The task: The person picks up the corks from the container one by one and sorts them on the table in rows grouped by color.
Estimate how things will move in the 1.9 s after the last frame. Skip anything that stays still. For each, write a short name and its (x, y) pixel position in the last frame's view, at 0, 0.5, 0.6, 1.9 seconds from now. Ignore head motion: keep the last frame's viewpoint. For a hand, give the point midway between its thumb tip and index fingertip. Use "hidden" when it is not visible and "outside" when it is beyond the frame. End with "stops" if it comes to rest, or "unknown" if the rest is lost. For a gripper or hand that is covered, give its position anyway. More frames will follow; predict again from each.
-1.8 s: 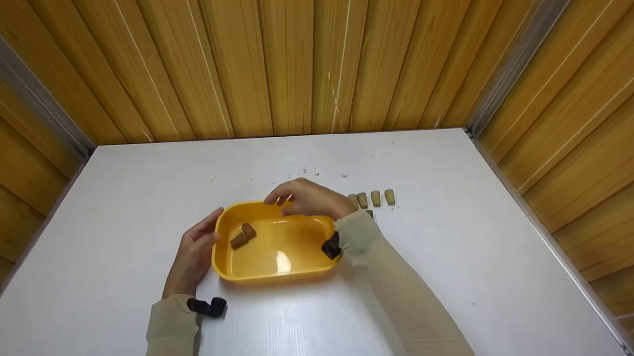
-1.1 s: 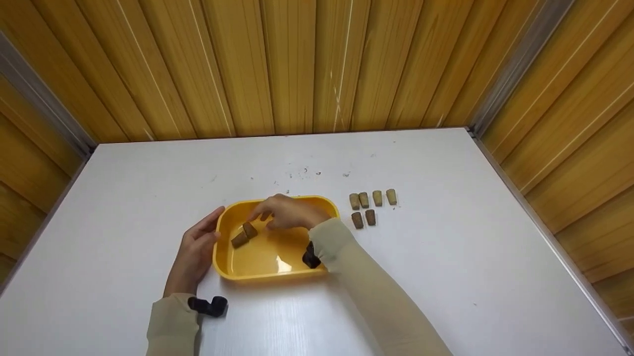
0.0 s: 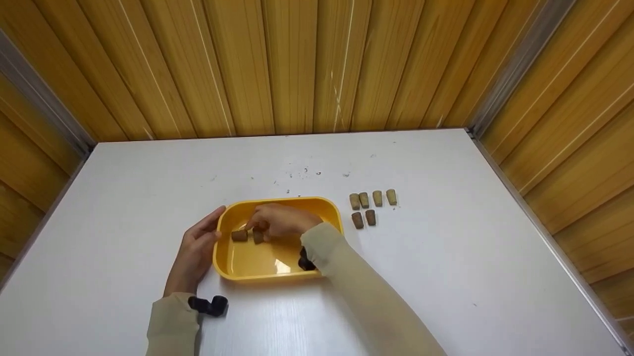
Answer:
dark brown cork: (259, 236) (259, 241) (258, 246) (269, 226)
right hand: (261, 238) (265, 246) (267, 248) (271, 230)

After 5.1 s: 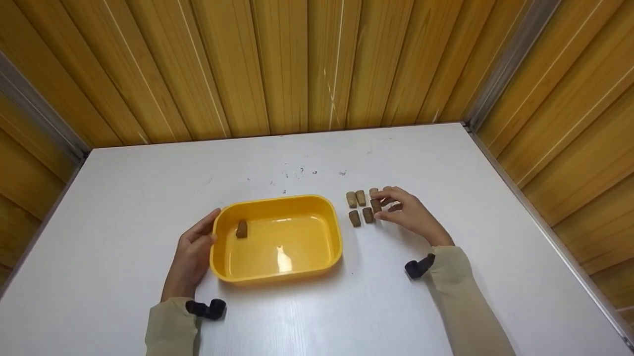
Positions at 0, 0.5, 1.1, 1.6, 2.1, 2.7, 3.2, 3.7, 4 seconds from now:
right hand: (378, 208) (383, 213) (387, 214) (387, 215) (387, 216) (387, 209) (380, 201) (359, 194) (339, 194)

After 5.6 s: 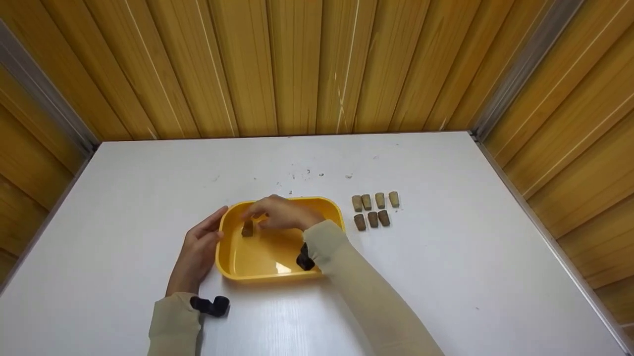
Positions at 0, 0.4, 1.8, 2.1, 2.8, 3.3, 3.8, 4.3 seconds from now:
dark brown cork: (248, 228) (248, 229) (263, 231) (268, 233) (279, 229) (285, 217) (296, 210) (304, 206)
right hand: (254, 227) (252, 232) (265, 240) (274, 240) (282, 235) (289, 225) (301, 219) (308, 213)

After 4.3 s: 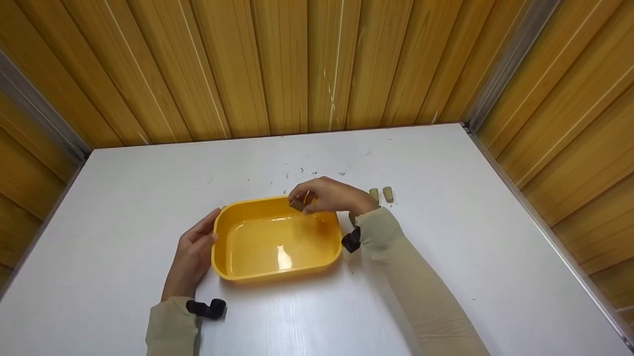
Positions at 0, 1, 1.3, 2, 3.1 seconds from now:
dark brown cork: (297, 205) (346, 191) (362, 195) (388, 203) (395, 210)
right hand: (302, 212) (349, 197) (366, 198) (393, 207) (401, 212)

